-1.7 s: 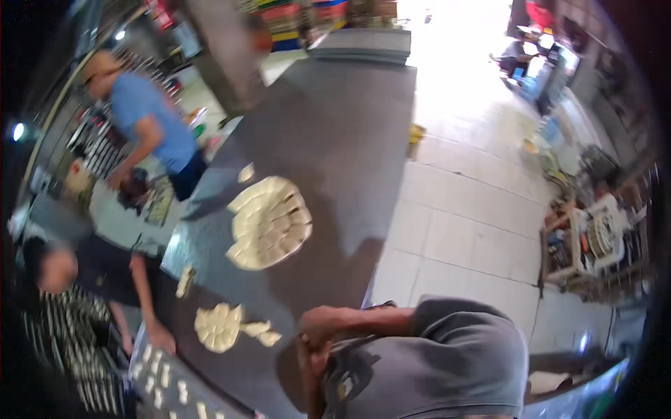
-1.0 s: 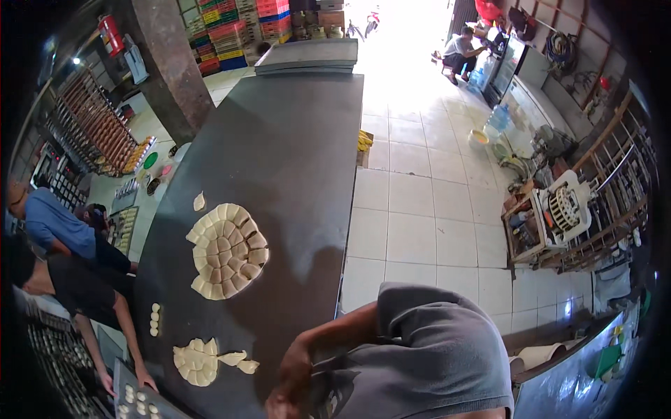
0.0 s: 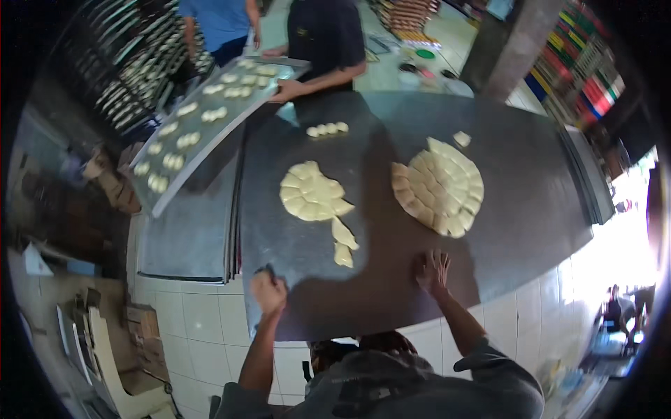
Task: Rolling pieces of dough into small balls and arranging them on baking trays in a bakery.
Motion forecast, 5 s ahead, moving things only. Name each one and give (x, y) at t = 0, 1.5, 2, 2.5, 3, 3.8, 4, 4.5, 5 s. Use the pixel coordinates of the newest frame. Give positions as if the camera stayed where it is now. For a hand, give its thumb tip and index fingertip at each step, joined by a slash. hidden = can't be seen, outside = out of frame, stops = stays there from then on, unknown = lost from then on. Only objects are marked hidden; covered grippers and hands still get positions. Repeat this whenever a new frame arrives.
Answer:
small dough ball: (267, 283) (344, 313) stops
small dough ball: (431, 272) (365, 306) stops
small dough ball: hidden hidden hidden hidden hidden (299, 305) (319, 294) (308, 319) (317, 327)
small dough ball: hidden hidden hidden hidden hidden (430, 278) (415, 275) (423, 285) (375, 310)
flat dough piece: (343, 256) (343, 256) (367, 300) (374, 306) hidden hidden hidden hidden hidden
tapered dough piece: (343, 233) (343, 233) (343, 233) (343, 233) (343, 233) (343, 233) (343, 233) (343, 233) (364, 244)
left hand: (280, 282)/(278, 281) (305, 298)/(297, 289) (358, 302)/(356, 295) (373, 305)/(367, 293) (367, 326)/(361, 319) (310, 271)/(305, 271) (314, 272)/(309, 271) (315, 298)/(311, 298) (288, 294)/(287, 290)
right hand: (414, 268)/(416, 262) (357, 239)/(364, 237) (363, 233)/(362, 231) (377, 289)/(373, 286) (376, 320)/(372, 323) (422, 238)/(428, 231) (414, 248)/(418, 241) (418, 264)/(423, 255) (353, 239)/(367, 227)

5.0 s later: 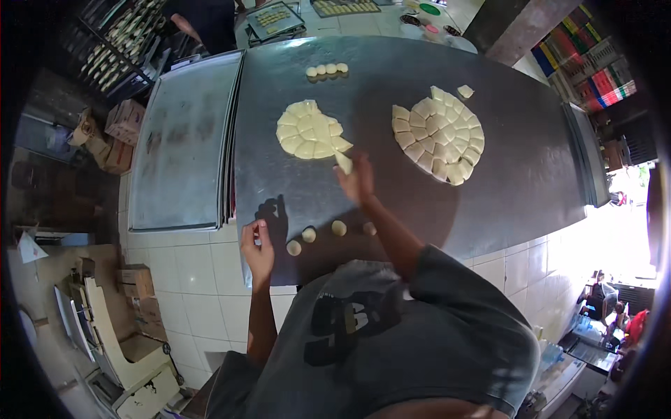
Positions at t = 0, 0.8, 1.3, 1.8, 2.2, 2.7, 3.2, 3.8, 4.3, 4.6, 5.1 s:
small dough ball: hidden hidden hidden hidden (252, 235) (250, 261) (246, 236) (268, 241) (225, 232) (201, 226) (166, 217)
small dough ball: hidden hidden hidden hidden (393, 201) (403, 221) (416, 181) (380, 207) (311, 205) (273, 204) (221, 203)
tapered dough piece: (344, 162) (331, 253) (337, 257) hidden hidden hidden hidden hidden hidden hidden hidden
left hand: (265, 228)/(264, 225) (354, 250)/(351, 228) (331, 240)/(320, 239) (272, 241)/(270, 233) (253, 230)/(250, 228) (253, 246)/(248, 246) (249, 231)/(244, 231) (299, 241)/(279, 225) (340, 221)/(334, 210) (245, 222)/(238, 210) (202, 234)/(202, 235)
right hand: (336, 171)/(351, 158) (346, 237)/(343, 230) (318, 229)/(325, 240) (390, 198)/(386, 195) (381, 194)/(387, 189) (388, 200)/(391, 195) (407, 173)/(410, 172) (367, 215)/(369, 192) (391, 215)/(383, 201) (325, 206)/(318, 192) (366, 233)/(371, 228)

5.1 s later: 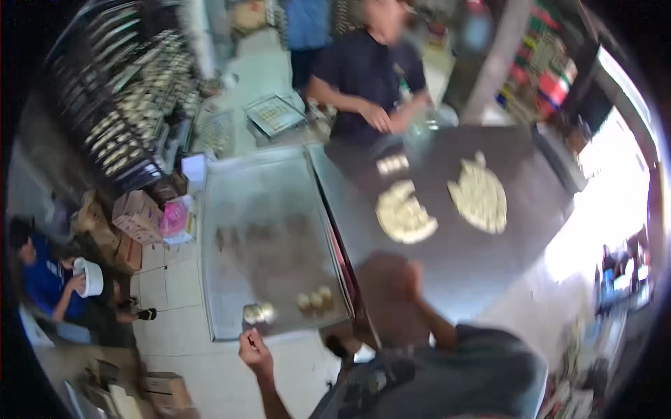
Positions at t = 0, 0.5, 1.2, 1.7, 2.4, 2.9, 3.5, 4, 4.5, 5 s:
small dough ball: hidden hidden hidden hidden hidden (382, 321) (406, 314) (429, 305) (455, 282) (455, 282)
small dough ball: hidden hidden hidden hidden hidden (490, 278) (474, 275) (485, 272) (469, 264) (469, 264)
cut dough piece: hidden (393, 228) (410, 304) (418, 296) hidden hidden hidden hidden hidden hidden
left hand: (260, 329)/(257, 330) (269, 364)/(297, 366) (428, 316)/(410, 286) (434, 306)/(416, 289) (438, 321)/(435, 319) (337, 312)/(333, 306) (352, 311)/(349, 315) (375, 323)/(369, 322) (383, 310)/(376, 304) (422, 287)/(400, 274)
right hand: (416, 298)/(418, 293) (375, 213)/(394, 207) (409, 312)/(408, 308) (425, 295)/(420, 294) (442, 313)/(438, 321) (426, 294)/(424, 279) (416, 285)/(420, 282) (436, 294)/(438, 285) (385, 248)/(389, 241) (434, 260)/(438, 255)

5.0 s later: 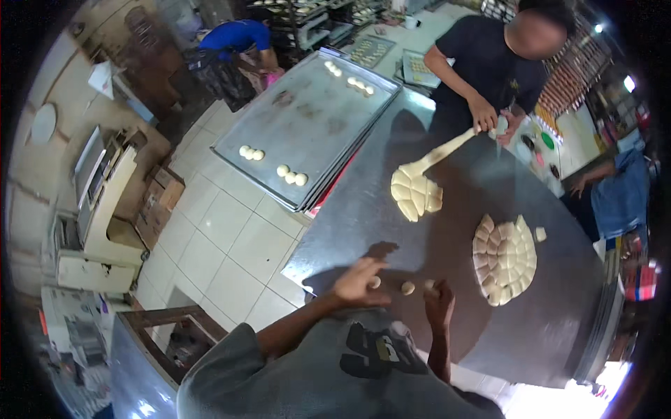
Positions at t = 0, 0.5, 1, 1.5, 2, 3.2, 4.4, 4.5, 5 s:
small dough ball: hidden hidden hidden hidden (353, 247) (353, 283) stops
cut dough piece: (431, 286) (410, 297) (399, 296) hidden hidden hidden hidden hidden hidden
stretchy dough piece: hidden hidden hidden hidden hidden hidden (450, 287) (473, 298) (395, 297)
curved dough piece: hidden hidden hidden hidden hidden hidden (433, 251) (416, 225) (414, 230)
left hand: (389, 294)/(386, 266) (408, 314)/(413, 291) (400, 303)/(395, 290) (372, 302)/(375, 296) (346, 242)/(344, 229) (331, 291)/(324, 272) (415, 243)/(423, 228) (410, 243)/(423, 217) (391, 311)/(401, 290)
right hand: (425, 291)/(431, 291) (420, 306)/(420, 298) (401, 275)/(398, 265) (417, 320)/(403, 316) (430, 294)/(434, 295) (425, 267)/(430, 266) (454, 306)/(468, 305) (460, 305)/(475, 303) (407, 296)/(407, 290)

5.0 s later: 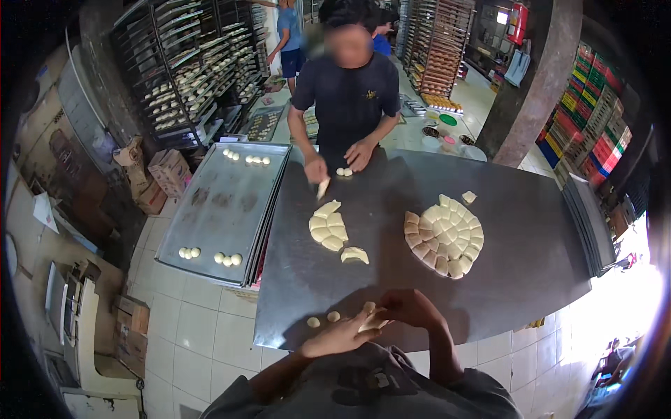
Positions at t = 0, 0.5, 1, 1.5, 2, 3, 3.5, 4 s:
small dough ball: (333, 316) (333, 316) (333, 316) (333, 316) (333, 316) (230, 281) (196, 266) (220, 263)
small dough ball: (369, 307) (369, 307) (369, 307) (369, 307) (369, 307) (358, 311) (227, 245) (194, 225)
small dough ball: hidden hidden (293, 296) (279, 308) (266, 273) hidden hidden hidden
small dough ball: hidden hidden hidden (414, 343) (449, 306) hidden hidden (208, 226)
curved dough piece: (354, 255) (354, 255) (354, 255) (354, 255) (354, 255) (354, 255) (354, 255) (434, 276)
left hand: (376, 333)/(374, 312) (365, 331)/(360, 319) (302, 312)/(304, 303) (290, 298)/(284, 294) (276, 280)/(270, 281) (358, 339)/(357, 332) (228, 300)/(223, 291) (236, 279)/(228, 262)
right hand: (382, 313)/(379, 309) (352, 312)/(351, 303) (411, 308)/(404, 313) (413, 330)/(418, 327) (441, 310)/(445, 315) (392, 326)/(389, 312) (250, 270)/(252, 256) (433, 285)/(444, 270)

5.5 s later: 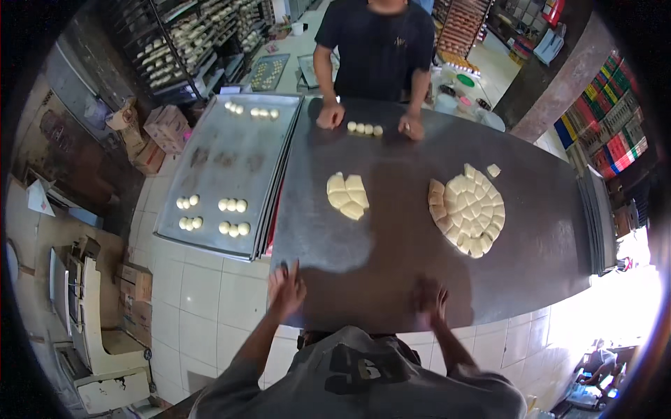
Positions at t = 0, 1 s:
small dough ball: (285, 286) (332, 286)
small dough ball: (428, 299) (363, 269)
left hand: (302, 279)/(300, 267) (331, 293)/(321, 285)
right hand: (411, 292)/(415, 278) (362, 269)/(370, 256)

